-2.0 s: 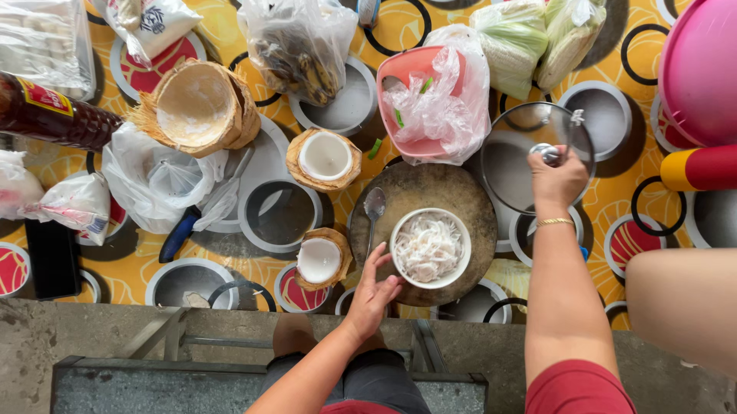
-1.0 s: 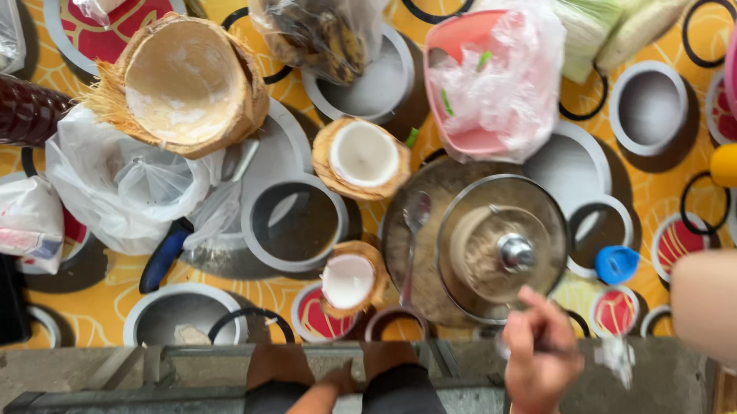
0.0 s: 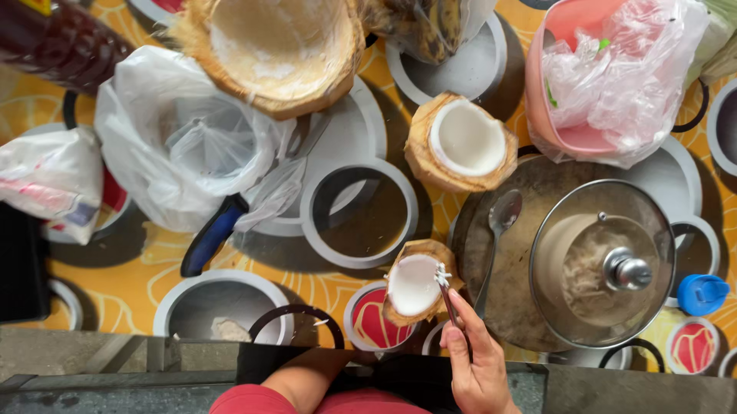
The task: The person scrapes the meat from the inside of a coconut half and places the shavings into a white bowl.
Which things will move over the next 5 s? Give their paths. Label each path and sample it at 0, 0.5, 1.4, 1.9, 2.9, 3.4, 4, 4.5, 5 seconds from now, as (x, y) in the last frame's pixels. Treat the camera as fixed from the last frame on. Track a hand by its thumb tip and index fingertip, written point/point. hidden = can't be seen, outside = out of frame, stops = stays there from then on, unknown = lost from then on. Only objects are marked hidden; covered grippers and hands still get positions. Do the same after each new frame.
metal coconut scraper: (450, 305) (461, 330) (419, 297) (420, 321) (402, 303) (413, 337) (398, 308) (390, 317) (407, 330)
left hand: (384, 376)/(384, 339) outside/(411, 368) (423, 328)/(403, 255) (425, 343)/(407, 252) (414, 324)/(370, 255) (409, 345)/(383, 249) (411, 334)/(369, 256) (409, 350)/(379, 262) (406, 354)/(385, 261)
right hand: (451, 333)/(455, 295) (460, 359)/(468, 320) (420, 340)/(422, 298) (439, 357)/(425, 323) (409, 341)/(406, 303) (443, 368)/(418, 332) (402, 345)/(402, 306) (411, 358)/(395, 319) (444, 363)/(412, 330)

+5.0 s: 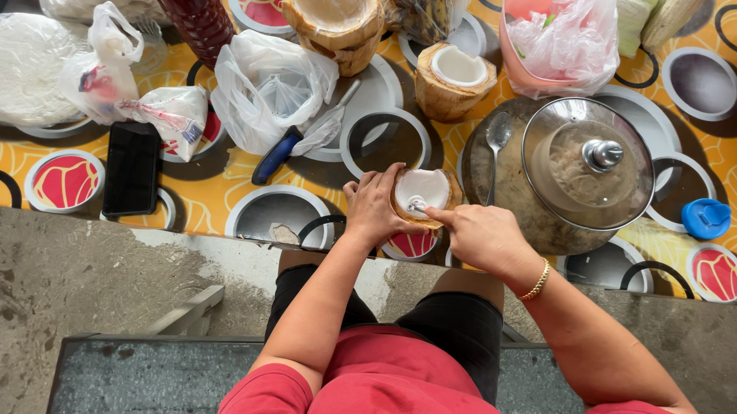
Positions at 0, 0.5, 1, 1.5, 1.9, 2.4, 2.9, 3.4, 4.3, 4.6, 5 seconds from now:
metal coconut scraper: (423, 207) (435, 196) (415, 187) (417, 198) (430, 207) (438, 182) (420, 188) (414, 199) (430, 199) (413, 187) (402, 197)
left hand: (425, 237)/(403, 166) (417, 236)/(382, 148) (425, 211)/(395, 168) (436, 231)/(396, 165) (434, 237)/(398, 165) (428, 229)/(378, 155) (429, 221)/(393, 164) (418, 230)/(398, 163) (408, 229)/(387, 150) (425, 219)/(384, 153) (418, 223)/(392, 159)
right hand: (452, 225)/(427, 211) (444, 211)/(434, 187) (425, 217)/(417, 189) (437, 224)/(422, 202) (460, 224)/(440, 211) (443, 201)/(439, 176) (425, 211)/(422, 188) (431, 224)/(417, 203) (443, 217)/(432, 194) (426, 209)/(417, 187) (418, 219)/(407, 198)

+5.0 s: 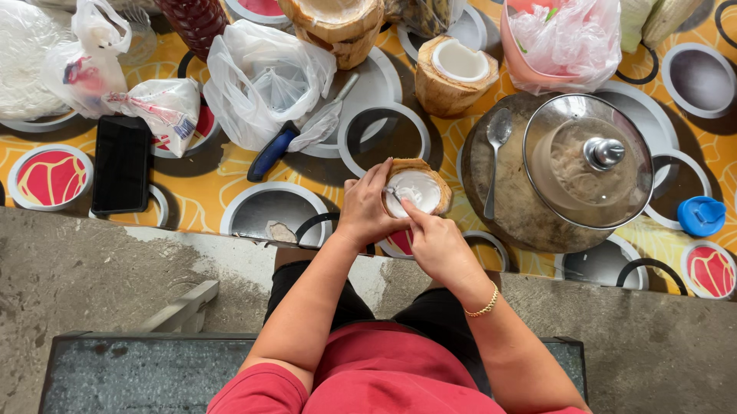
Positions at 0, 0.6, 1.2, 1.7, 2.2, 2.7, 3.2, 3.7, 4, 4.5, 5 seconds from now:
metal coconut scraper: (397, 198) (410, 206) (412, 190) (405, 185) (402, 196) (413, 187) (399, 186) (400, 205) (407, 211) (410, 183) (402, 199)
left hand: (414, 223)/(387, 157) (400, 227)/(390, 155) (425, 229)/(363, 157) (419, 226)/(368, 150) (417, 226)/(383, 155) (416, 233)/(376, 149) (413, 224)/(385, 156) (413, 236)/(387, 156) (414, 234)/(388, 155) (420, 232)/(374, 152) (419, 223)/(380, 154)
right hand: (414, 220)/(403, 199) (440, 225)/(417, 208) (422, 210)/(414, 186) (414, 210)/(407, 184) (418, 229)/(404, 201) (434, 209)/(418, 188) (409, 217)/(402, 186) (426, 231)/(406, 207) (436, 229)/(414, 212) (421, 213)/(414, 184) (419, 225)/(406, 199)

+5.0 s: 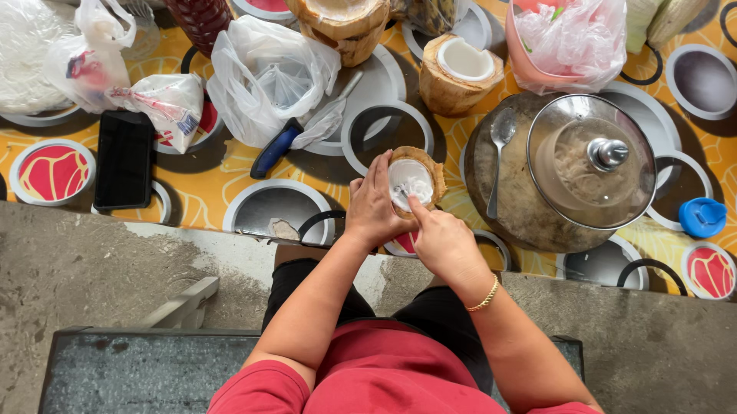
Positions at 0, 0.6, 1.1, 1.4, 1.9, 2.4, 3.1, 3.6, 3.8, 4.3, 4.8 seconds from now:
metal coconut scraper: (407, 195) (410, 177) (410, 196) (417, 184) (405, 184) (404, 198) (425, 207) (419, 194) (410, 188) (418, 185) (414, 173)
left hand: (422, 220)/(385, 150) (421, 208)/(382, 152) (426, 215)/(381, 150) (430, 221)/(383, 151) (418, 206)/(387, 155) (423, 225)/(388, 150) (411, 228)/(384, 147) (392, 212)/(382, 144) (401, 222)/(377, 146) (433, 214)/(369, 154) (428, 212)/(364, 147)
right hand: (423, 223)/(410, 196) (419, 210)/(416, 177) (427, 221)/(412, 197) (437, 203)/(423, 186) (415, 215)/(408, 185) (431, 221)/(413, 205) (457, 220)/(439, 207) (443, 209)/(430, 195) (431, 208)/(416, 190) (436, 205)/(424, 189) (427, 197)/(419, 178)

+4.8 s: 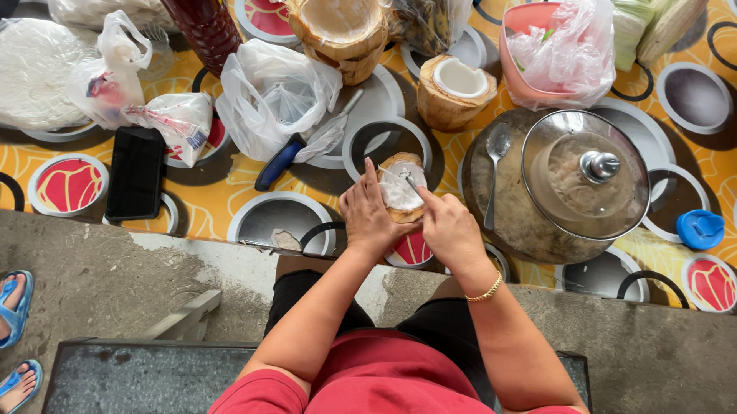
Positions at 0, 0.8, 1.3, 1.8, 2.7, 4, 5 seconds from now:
glass pot lid with metal knob: (586, 174) (586, 174) (586, 174) (586, 174) (586, 174) (586, 174) (566, 180)
metal coconut scraper: (412, 184) (405, 181) (411, 206) (402, 181) (406, 195) (414, 187) (587, 149)
left hand: (427, 222)/(364, 160) (419, 219)/(375, 157) (415, 225)/(378, 152) (410, 224)/(383, 157) (408, 226)/(381, 154) (379, 189)/(371, 160) (383, 198)/(361, 160)
right hand: (426, 208)/(418, 188) (415, 207)/(410, 185) (424, 224)/(411, 202) (413, 202)/(406, 184) (432, 213)/(412, 198) (437, 213)/(423, 193) (567, 171)/(598, 175)

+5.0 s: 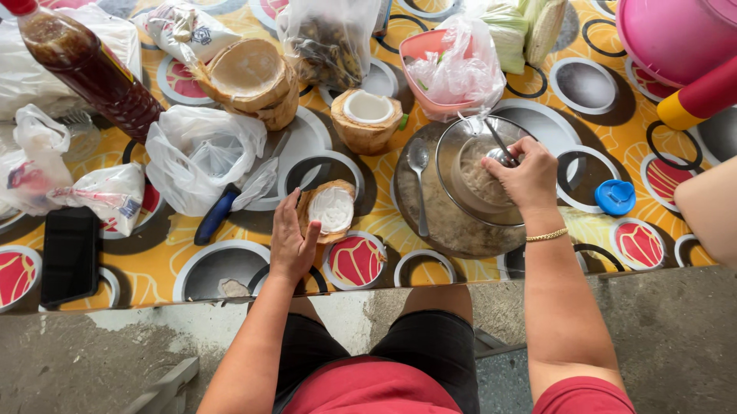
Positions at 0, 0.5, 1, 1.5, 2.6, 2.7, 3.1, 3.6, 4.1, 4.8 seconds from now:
glass pot lid with metal knob: (488, 169) (529, 165) (574, 171) (558, 162) stops
small coconut half: (328, 212) (328, 212) (324, 220) (330, 215) (501, 136) (505, 134) (519, 129) (523, 136) (517, 144) (538, 123)
metal coconut scraper: (496, 138) (582, 131) (618, 127) (590, 114) (525, 172) (535, 170) (530, 171) (536, 174) (527, 164) (542, 169)
left hand: (319, 222)/(296, 191) (320, 224)/(294, 191) (298, 200)/(294, 217) (306, 200)/(305, 202) (502, 120)/(495, 113) (505, 123)/(498, 111) (518, 120)/(511, 103) (516, 118)/(513, 104) (512, 129)/(512, 107) (516, 116)/(522, 96)
right hand: (485, 160)/(512, 158) (545, 151)/(569, 155) (584, 151)/(607, 152) (574, 132)/(582, 135) (542, 192)/(536, 177) (553, 192)/(549, 176) (543, 192)/(538, 176) (552, 194)/(548, 181) (542, 187)/(537, 172) (553, 189)/(551, 174)

